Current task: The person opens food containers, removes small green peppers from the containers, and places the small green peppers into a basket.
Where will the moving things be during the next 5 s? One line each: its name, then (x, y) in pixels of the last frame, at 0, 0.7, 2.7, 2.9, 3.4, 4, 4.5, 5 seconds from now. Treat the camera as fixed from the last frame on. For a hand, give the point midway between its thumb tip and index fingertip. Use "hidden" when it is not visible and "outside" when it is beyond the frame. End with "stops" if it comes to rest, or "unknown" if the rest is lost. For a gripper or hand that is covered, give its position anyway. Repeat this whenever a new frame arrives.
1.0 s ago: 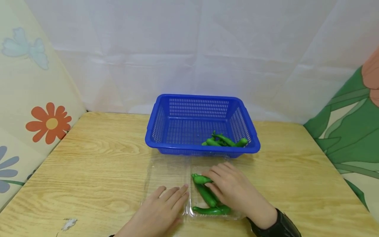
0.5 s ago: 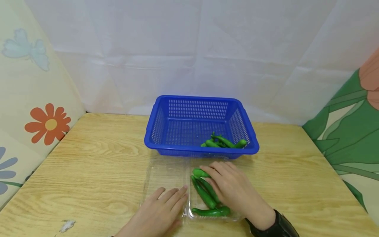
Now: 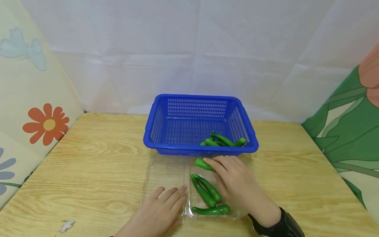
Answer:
small green pepper: (207, 165) (217, 157) (229, 145) (232, 146) (233, 147) (232, 146) (226, 141) hidden
right hand: (216, 166) (226, 159) (240, 150) (241, 150) (242, 150) (243, 149) (241, 150) (234, 154)

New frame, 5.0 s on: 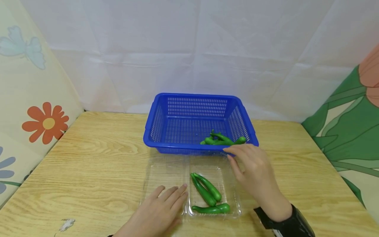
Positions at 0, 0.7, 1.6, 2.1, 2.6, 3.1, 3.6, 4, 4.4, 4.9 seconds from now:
right hand: (234, 153) (223, 166) (214, 177) (215, 181) (215, 185) (216, 187) (216, 188) (216, 188) (216, 189) (217, 183)

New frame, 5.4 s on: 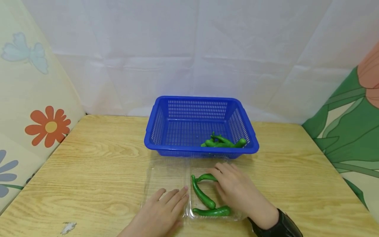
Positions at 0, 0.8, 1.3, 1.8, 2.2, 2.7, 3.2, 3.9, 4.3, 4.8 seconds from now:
small green pepper: (211, 177) (210, 172) (210, 167) (210, 159) (215, 156) (222, 152) (228, 148) stops
right hand: (219, 178) (218, 173) (218, 168) (222, 163) (228, 158) (235, 153) (241, 151) stops

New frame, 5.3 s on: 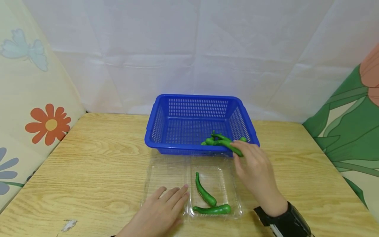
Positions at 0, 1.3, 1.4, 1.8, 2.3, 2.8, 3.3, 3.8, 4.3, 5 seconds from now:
right hand: (241, 150) (242, 149) (241, 148) (241, 147) (241, 148) (235, 151) (224, 160) (219, 170) (216, 180) (215, 190)

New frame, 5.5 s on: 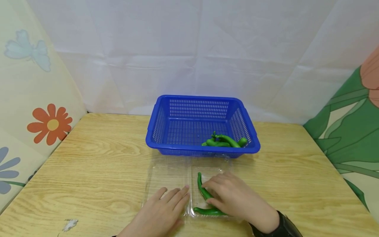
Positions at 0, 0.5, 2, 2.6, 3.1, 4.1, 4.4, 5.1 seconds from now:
small green pepper: (205, 192) (205, 193) (205, 184) (205, 179) (206, 174) (208, 171) (206, 168) (209, 160)
right hand: (212, 195) (213, 197) (213, 186) (215, 181) (218, 174) (222, 170) (223, 169) (228, 164)

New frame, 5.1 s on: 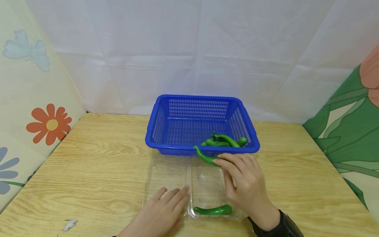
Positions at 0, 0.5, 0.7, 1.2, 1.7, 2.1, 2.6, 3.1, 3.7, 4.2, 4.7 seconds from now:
small green pepper: (208, 160) (212, 154) (212, 153) (217, 150) (220, 146) (224, 144) (227, 144) (227, 144) (230, 142) stops
right hand: (228, 163) (231, 160) (232, 159) (236, 156) (238, 153) (239, 150) (242, 149) stops

